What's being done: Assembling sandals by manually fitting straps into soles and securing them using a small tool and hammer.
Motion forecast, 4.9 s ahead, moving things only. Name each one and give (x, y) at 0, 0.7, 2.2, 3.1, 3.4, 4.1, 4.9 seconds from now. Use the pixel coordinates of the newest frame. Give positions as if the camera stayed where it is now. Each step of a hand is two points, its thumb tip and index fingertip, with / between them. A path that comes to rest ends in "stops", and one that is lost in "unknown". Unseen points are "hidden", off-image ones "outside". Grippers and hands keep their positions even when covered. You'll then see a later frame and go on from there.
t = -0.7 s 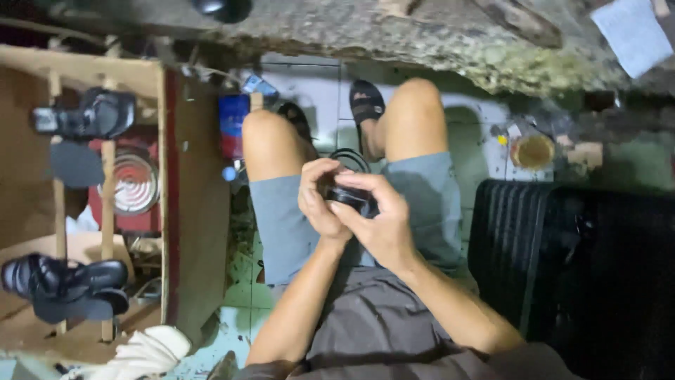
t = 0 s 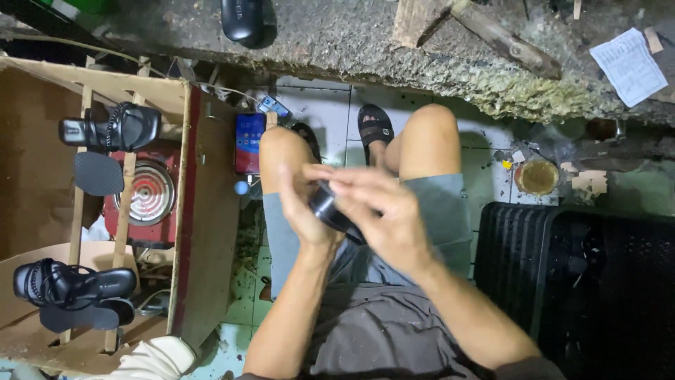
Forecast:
black strappy heeled sandal: (335, 209) (362, 215) (359, 209) (356, 207) (354, 205) (360, 207) (360, 236)
wooden-handled cobbler's hammer: (496, 35) (496, 35) (416, 236) (403, 217) (398, 204) (413, 195) (427, 226)
left hand: (279, 170)/(334, 181) (313, 131)/(346, 152) (359, 226)/(365, 213) (354, 204)/(368, 216) (350, 200)/(366, 212) (373, 210)/(378, 207) (361, 221)/(362, 174)
right hand: (335, 197)/(330, 192) (345, 121)/(334, 151) (380, 229)/(377, 221) (368, 210)/(370, 210) (365, 199)/(366, 196) (376, 197)/(376, 176) (391, 213)/(390, 204)

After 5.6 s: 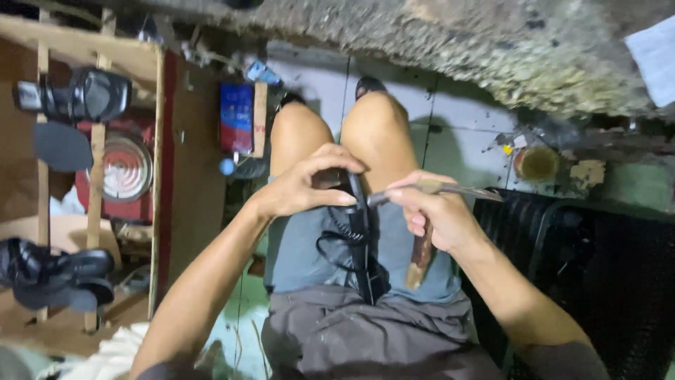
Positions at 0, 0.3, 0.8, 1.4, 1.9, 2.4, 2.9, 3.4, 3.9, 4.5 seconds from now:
black strappy heeled sandal: (355, 232) (355, 228) (354, 232) (362, 234) (329, 182) (346, 186) (342, 184) (364, 178) (370, 247) (380, 255)
wooden-handled cobbler's hammer: (426, 213) (423, 211) (419, 195) (414, 176) (460, 225) (432, 242) (415, 228) (421, 272) (455, 266) (420, 199)
left hand: (355, 208)/(361, 172) (356, 206)/(359, 164) (357, 188)/(365, 164) (362, 196)/(377, 146) (349, 243)/(339, 257) (353, 221)/(352, 200) (358, 218)/(350, 192) (361, 248)/(364, 211) (357, 231)/(371, 204) (363, 247)/(374, 197)
right hand: (392, 197)/(389, 189) (382, 197)/(383, 188) (381, 177)/(381, 171) (371, 161)/(374, 161) (432, 193)/(444, 204) (398, 220)/(398, 219) (380, 209)/(384, 217) (384, 257)/(395, 264) (416, 241)/(413, 230) (380, 220)/(380, 221)

